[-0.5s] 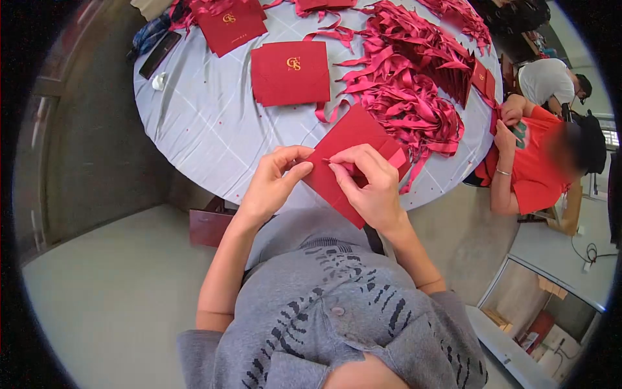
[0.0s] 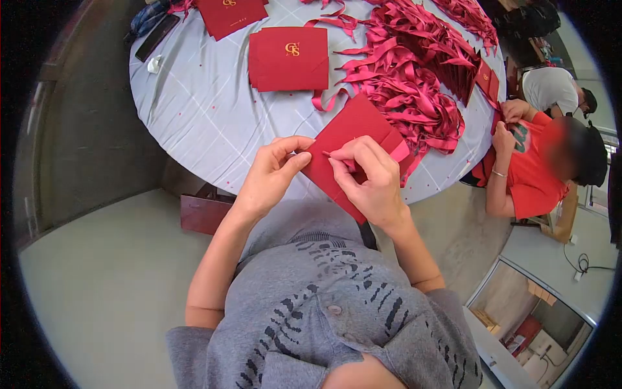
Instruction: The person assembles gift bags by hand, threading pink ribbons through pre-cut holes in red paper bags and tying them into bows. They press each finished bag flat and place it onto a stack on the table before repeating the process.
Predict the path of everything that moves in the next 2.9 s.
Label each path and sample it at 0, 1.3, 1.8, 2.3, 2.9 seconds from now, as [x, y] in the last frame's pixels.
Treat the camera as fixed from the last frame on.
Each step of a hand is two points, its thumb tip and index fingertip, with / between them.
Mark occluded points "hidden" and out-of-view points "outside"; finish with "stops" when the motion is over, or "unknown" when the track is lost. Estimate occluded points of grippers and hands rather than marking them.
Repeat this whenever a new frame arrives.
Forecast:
red paper gift bag: [354, 152] [344, 139] stops
pink ribbon handle: [352, 165] hidden [341, 173] hidden hidden
left hand: [308, 156]/[317, 148] [316, 171]/[323, 156] [316, 169]/[321, 153] [312, 171]/[321, 155] [309, 162]/[316, 149]

